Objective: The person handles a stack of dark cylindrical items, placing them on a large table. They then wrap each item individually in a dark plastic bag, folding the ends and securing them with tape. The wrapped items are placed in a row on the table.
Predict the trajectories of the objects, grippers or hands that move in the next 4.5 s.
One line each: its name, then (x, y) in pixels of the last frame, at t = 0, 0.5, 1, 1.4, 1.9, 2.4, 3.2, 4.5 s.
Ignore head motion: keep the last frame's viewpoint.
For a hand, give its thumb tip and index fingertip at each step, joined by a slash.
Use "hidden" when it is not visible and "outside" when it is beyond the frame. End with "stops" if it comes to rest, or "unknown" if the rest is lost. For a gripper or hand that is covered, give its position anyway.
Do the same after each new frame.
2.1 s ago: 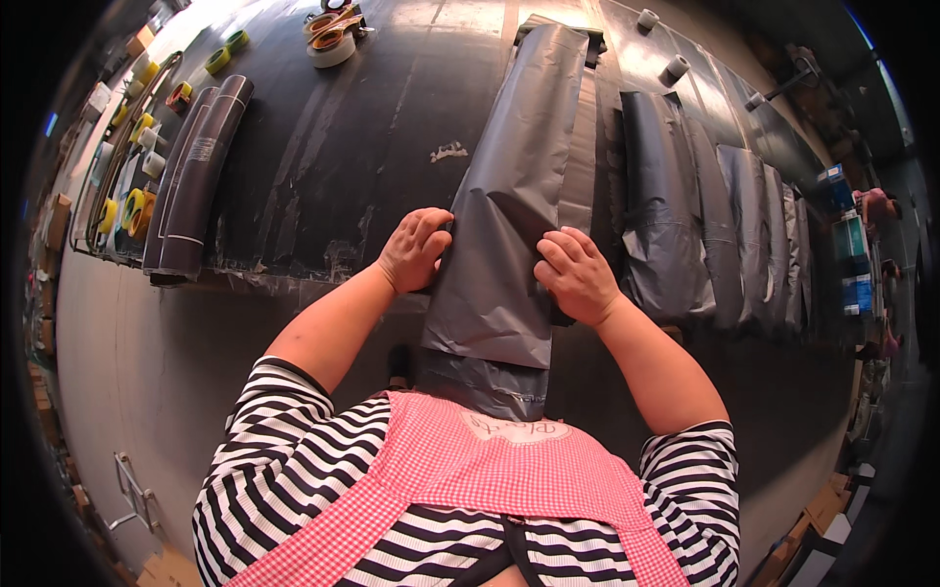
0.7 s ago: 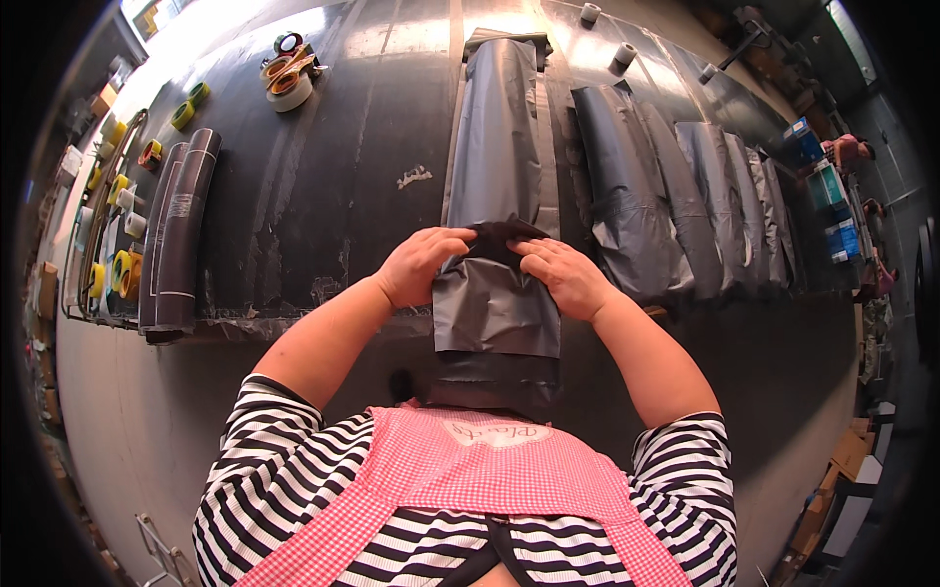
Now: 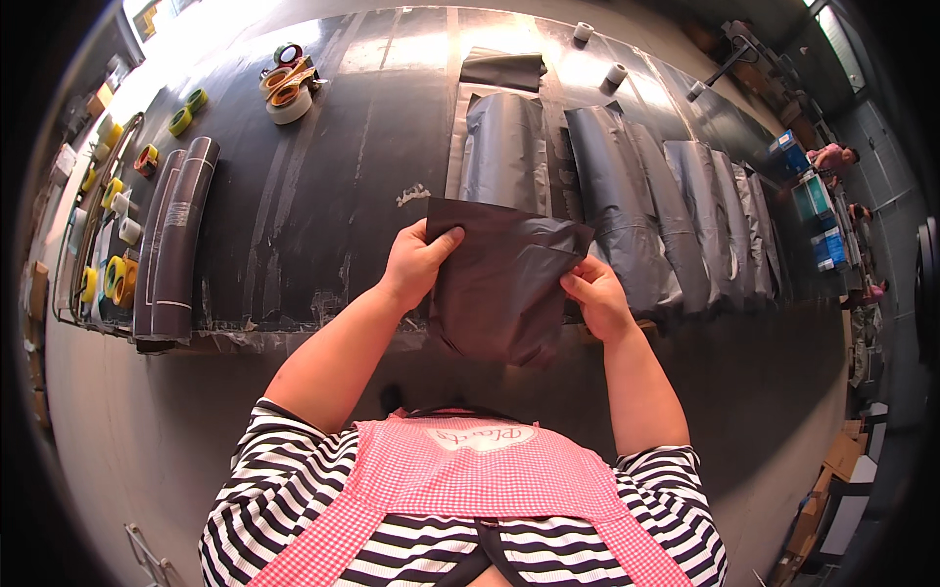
dark gray plastic bag with a roll inside: (504, 220) (496, 220) (496, 226) (505, 226) (498, 215) (570, 208) (636, 217) (624, 212)
dark purple rolled mat: (181, 235) (181, 235) (181, 235) (181, 235) (181, 235) (181, 235) (181, 235) (355, 264)
left hand: (461, 233)/(467, 229) (433, 218)/(449, 232) (449, 224)/(438, 217) (470, 241)/(464, 218) (480, 343)/(479, 283) (564, 339)/(561, 254) (598, 296)/(609, 254) (388, 346)/(408, 311)
right hand: (562, 271)/(553, 269) (546, 237)/(550, 246) (533, 249)/(533, 266) (534, 254)/(534, 266) (487, 322)/(517, 256) (579, 290)/(580, 251) (667, 267)/(676, 266) (466, 337)/(465, 300)

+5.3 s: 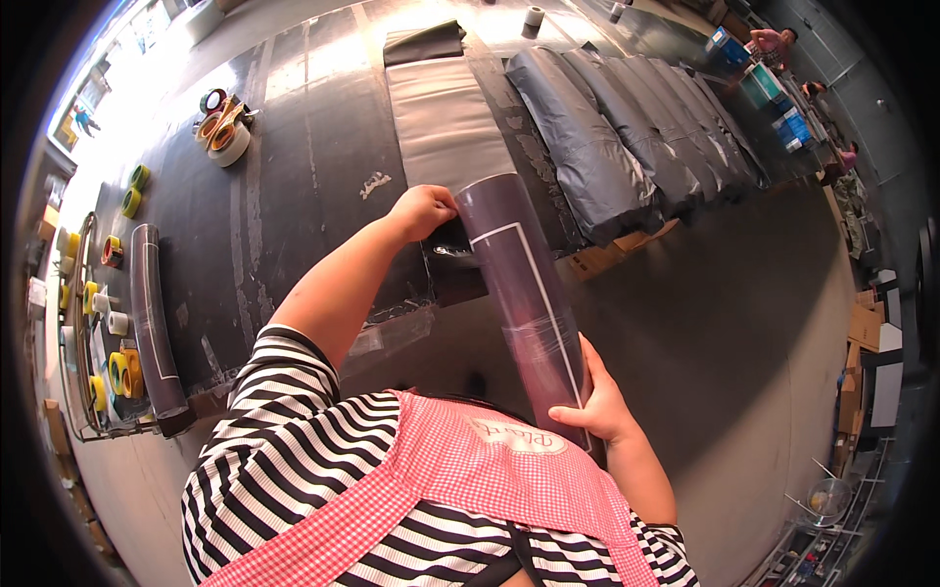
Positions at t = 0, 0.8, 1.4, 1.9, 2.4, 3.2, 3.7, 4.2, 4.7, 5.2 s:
dark purple rolled mat: (529, 311) (469, 251) (468, 243) (480, 218) hidden hidden hidden hidden hidden hidden
dark gray plastic mailer bag: (448, 147) (430, 98) (440, 126) (457, 141) (447, 168) (452, 211) (450, 226) (446, 212) (448, 190) (450, 190)
left hand: (452, 211)/(451, 212) (410, 144)/(408, 145) (414, 206)/(416, 198) (446, 239)/(451, 231) (442, 320)/(435, 314) (435, 344)/(423, 345) (502, 345)/(508, 333) (353, 421)/(350, 414) (408, 249)/(413, 238) (430, 291)/(439, 284)
right hand: (555, 415)/(577, 337) (488, 293)/(509, 266) (492, 225)/(491, 223) (488, 290)/(486, 290) (464, 325)/(448, 316) (516, 332)/(515, 326) (518, 345)/(515, 345) (535, 323)/(526, 317) (495, 233)/(489, 229) (519, 259)/(511, 275)

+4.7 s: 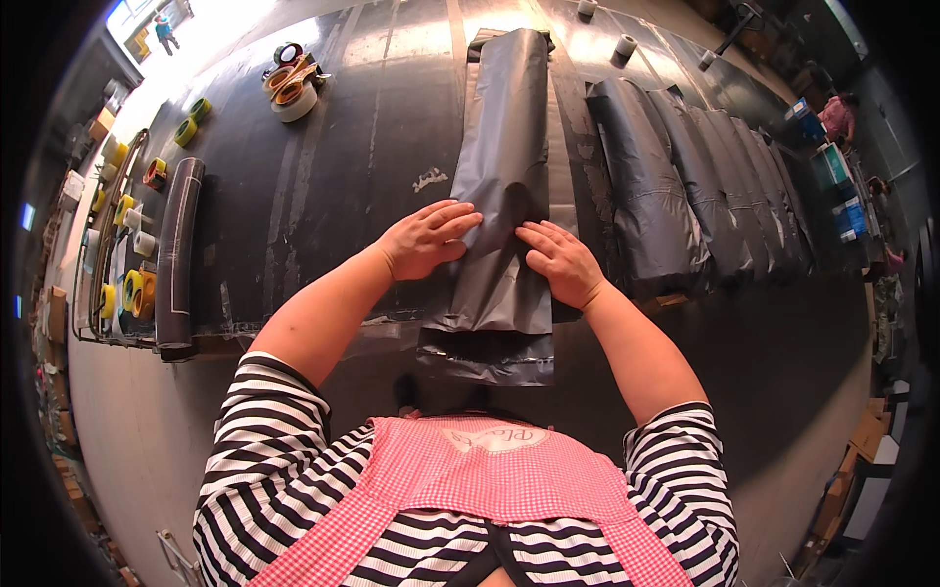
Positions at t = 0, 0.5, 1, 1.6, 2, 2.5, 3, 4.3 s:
dark gray plastic mailer bag: (502, 205) (504, 207) (496, 204) (501, 197) (610, 175) (605, 167) (566, 164) (566, 164)
dark purple rolled mat: (176, 254) (176, 254) (176, 254) (176, 254) (176, 254) (176, 254) (177, 243) (510, 364)
left hand: (448, 254)/(455, 245) (458, 303)/(470, 297) (448, 225)/(457, 234) (470, 251)/(475, 217) (577, 247)/(580, 211) (403, 264)/(396, 244) (190, 305)/(153, 283) (452, 239)/(466, 232)
right hand: (539, 260)/(533, 255) (556, 295)/(544, 308) (551, 226)/(547, 235) (513, 242)/(548, 205) (618, 203)/(626, 176) (607, 260)/(608, 225) (615, 259)/(615, 213) (495, 403)/(527, 332)

